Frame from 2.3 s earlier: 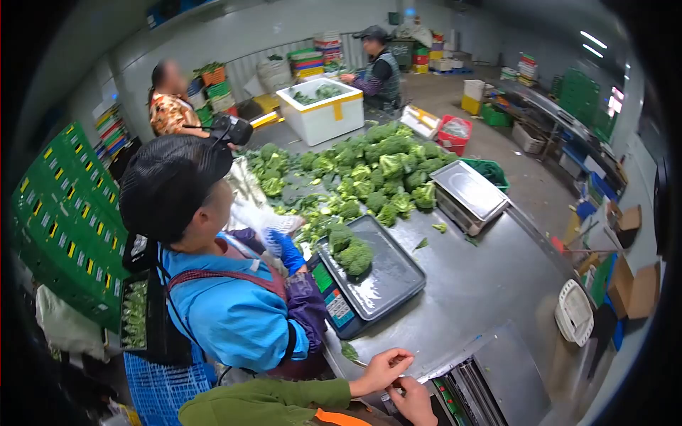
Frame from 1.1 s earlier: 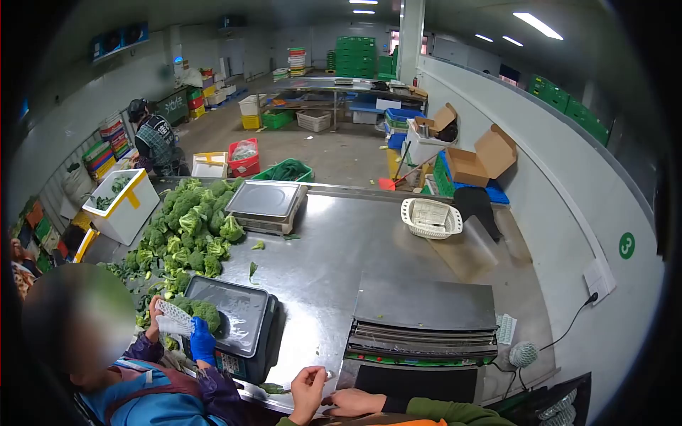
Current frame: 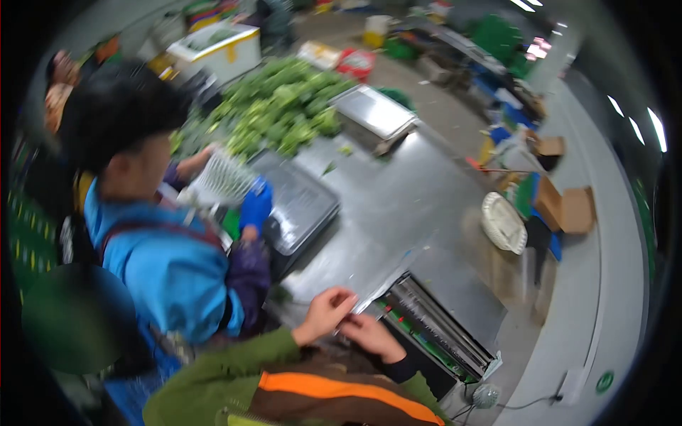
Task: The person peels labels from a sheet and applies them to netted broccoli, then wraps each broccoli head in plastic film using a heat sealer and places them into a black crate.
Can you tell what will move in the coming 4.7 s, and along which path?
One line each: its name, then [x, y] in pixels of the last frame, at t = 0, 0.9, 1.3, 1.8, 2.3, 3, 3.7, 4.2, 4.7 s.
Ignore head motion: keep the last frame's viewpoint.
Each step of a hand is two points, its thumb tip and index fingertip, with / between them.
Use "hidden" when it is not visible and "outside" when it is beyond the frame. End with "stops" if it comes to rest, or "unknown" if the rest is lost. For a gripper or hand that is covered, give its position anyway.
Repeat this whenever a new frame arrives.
broccoli in white foam net: [226, 179] [226, 179] [270, 188] [300, 196] [379, 231] [498, 319] [505, 311] [485, 318] [480, 308]
left hand: [353, 299]/[353, 298] [252, 261]/[259, 260] [284, 247]/[281, 242] [281, 183]/[281, 170] [351, 204]/[346, 191] [493, 298]/[487, 291] [486, 296]/[483, 291] [468, 321]/[472, 310] [476, 288]/[473, 281]
right hand: [341, 328]/[336, 322] [226, 236]/[252, 187] [280, 204]/[282, 196] [302, 205]/[302, 201] [388, 243]/[381, 234] [497, 313]/[495, 304] [493, 325]/[499, 320] [508, 331]/[514, 322] [495, 329]/[484, 332]

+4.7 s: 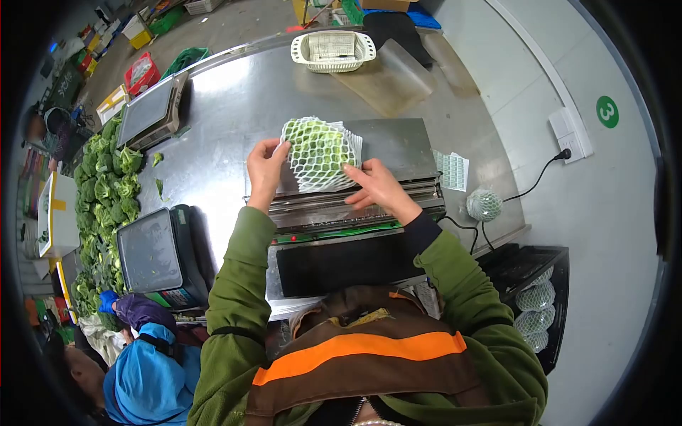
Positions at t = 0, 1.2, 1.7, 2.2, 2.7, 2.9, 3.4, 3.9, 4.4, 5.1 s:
broccoli in white foam net: [320, 154] [316, 154] [316, 154] [334, 203] [346, 301] [342, 305] [344, 310] [343, 330] [344, 365] [345, 375]
clear plastic film sheet: hidden [326, 215] [311, 150] [331, 207] [345, 294] [341, 305] [343, 310] [340, 315] [337, 360] hidden
left hand: [288, 144]/[283, 141] [268, 226]/[269, 222] [259, 140]/[257, 133] [304, 214]/[316, 185] [317, 309]/[320, 321] [297, 315]/[308, 323] [287, 310]/[289, 318] [351, 321]/[354, 310] [329, 350]/[343, 345] [348, 359]/[365, 347]
right hand: [347, 163]/[359, 170] [389, 207]/[390, 203] [340, 120]/[337, 112] [364, 200]/[345, 174] [382, 301]/[366, 316] [389, 306]/[377, 312] [394, 303]/[398, 309] [344, 329]/[339, 332] [384, 289]/[372, 293] [372, 368]/[370, 346]

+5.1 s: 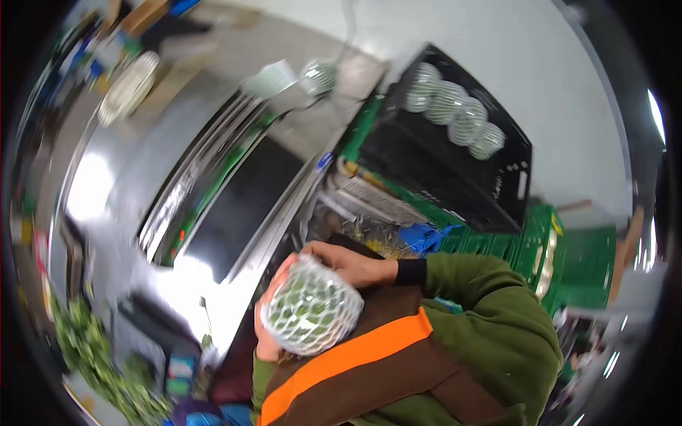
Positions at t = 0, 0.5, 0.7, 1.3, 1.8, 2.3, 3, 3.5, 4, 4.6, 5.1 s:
broccoli in white foam net: [310, 307] [408, 168] [458, 132] [508, 157] [510, 154] [505, 156] [503, 153] [504, 154] hidden hidden hidden
left hand: [282, 289]/[288, 265] [415, 163]/[402, 151] [470, 126]/[460, 114] [471, 164]/[474, 157] [493, 144]/[495, 139] [492, 141]/[501, 139] [489, 142]/[500, 141] [492, 144]/[508, 137] [416, 59]/[418, 50] [167, 318]/[166, 315] [116, 390]/[117, 408]
right hand: [312, 278]/[292, 261] [437, 164]/[432, 137] [481, 138]/[478, 116] [507, 154]/[524, 156] [505, 148]/[527, 158] [504, 152]/[519, 163] [495, 151]/[513, 167] [501, 152]/[512, 167] [394, 29]/[399, 19] [117, 304]/[115, 302] [110, 335]/[111, 323]

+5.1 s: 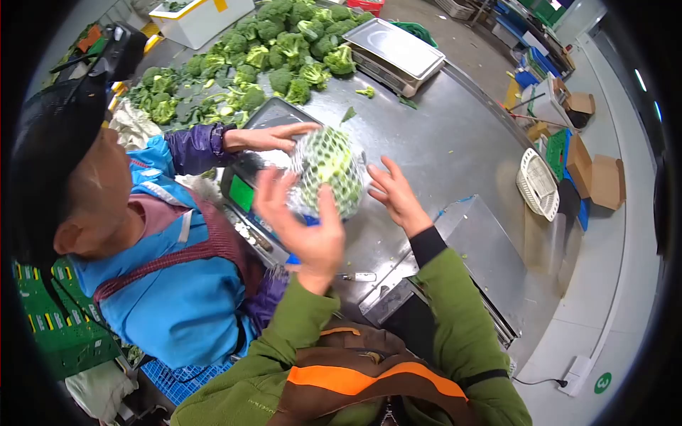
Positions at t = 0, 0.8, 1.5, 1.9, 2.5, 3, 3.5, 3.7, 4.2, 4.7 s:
broccoli in white foam net: [328, 173] [530, 297] [511, 296] [511, 296] [511, 296] [511, 296] [516, 302] [489, 345] [419, 383] [404, 375]
clear plastic film sheet: hidden hidden [481, 330] [490, 343] [483, 334] [503, 286] [517, 307] [492, 350] [429, 379] [411, 375]
left hand: [324, 189]/[290, 172] [544, 277]/[531, 258] [447, 304]/[455, 300] [462, 319]/[464, 317] [460, 316]/[465, 315] [505, 231]/[502, 219] [506, 300]/[532, 287] [476, 366]/[495, 340] [415, 372]/[405, 374] [377, 349]/[369, 359]
right hand: [372, 171]/[375, 164] [556, 273]/[542, 263] [500, 353]/[506, 349] [507, 364]/[507, 362] [495, 354]/[491, 358] [531, 295]/[530, 294] [517, 318]/[536, 296] [490, 367]/[505, 347] [455, 397]/[434, 392] [437, 395]/[429, 400]

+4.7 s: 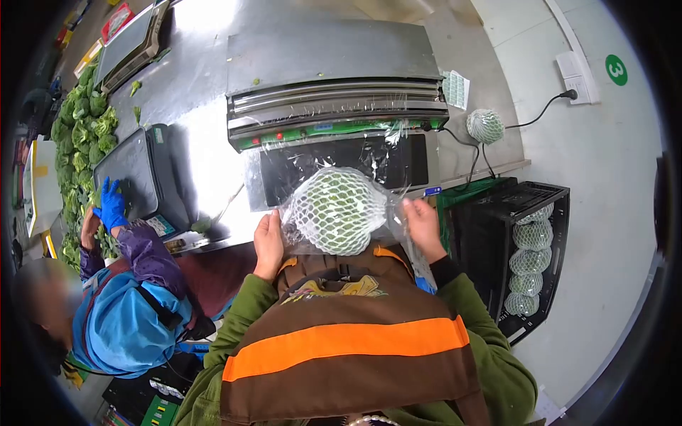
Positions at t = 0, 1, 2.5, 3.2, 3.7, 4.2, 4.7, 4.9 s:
broccoli in white foam net: [338, 211] [326, 247] [498, 246] [497, 235] [501, 231] [501, 233] hidden hidden
clear plastic film sheet: [340, 204] [320, 222] hidden hidden hidden hidden hidden hidden
left hand: [273, 210]/[278, 226] [325, 228]/[333, 212] [494, 223]/[493, 225] [504, 256]/[527, 226] [502, 256]/[525, 225] [504, 256]/[519, 216] [393, 172]/[391, 161] [288, 154]/[286, 146]
right hand: [405, 201]/[406, 215] [347, 233]/[345, 227] [481, 284]/[508, 243] [508, 230]/[494, 226] [513, 230]/[492, 226] [512, 246]/[503, 242] [493, 169]/[487, 158] [368, 139]/[365, 128]

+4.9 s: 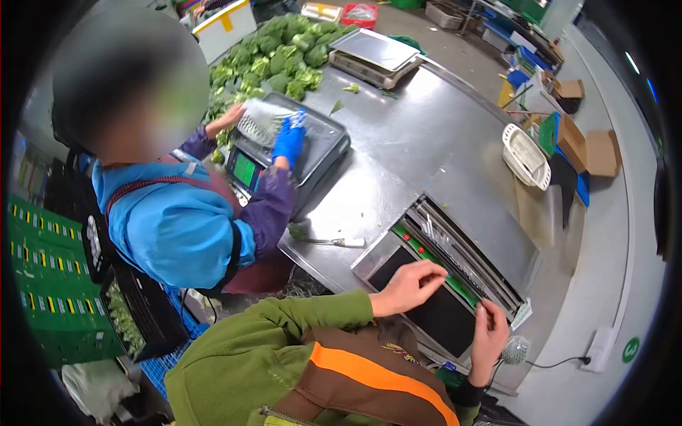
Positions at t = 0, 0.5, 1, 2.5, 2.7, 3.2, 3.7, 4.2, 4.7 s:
broccoli in white foam net: [266, 125] [266, 125] [295, 122] [293, 133] [300, 129] [492, 183] [487, 211] stops
clear plastic film sheet: hidden hidden hidden hidden hidden hidden [464, 252] [463, 249] [484, 215]
left hand: [441, 280]/[444, 274] [339, 135]/[337, 130] [225, 117]/[223, 119] [273, 98]/[281, 101] [280, 96]/[292, 98] [509, 151]/[505, 157] [444, 163]/[438, 160] [425, 212]/[429, 212] [479, 173]/[486, 167]
right hand: [481, 310]/[484, 303] [365, 148]/[363, 154] [305, 125]/[324, 122] [303, 127]/[320, 125] [307, 127]/[333, 114] [493, 190]/[509, 194] [508, 290]/[512, 291] [493, 285]/[496, 283] [509, 221]/[516, 215]

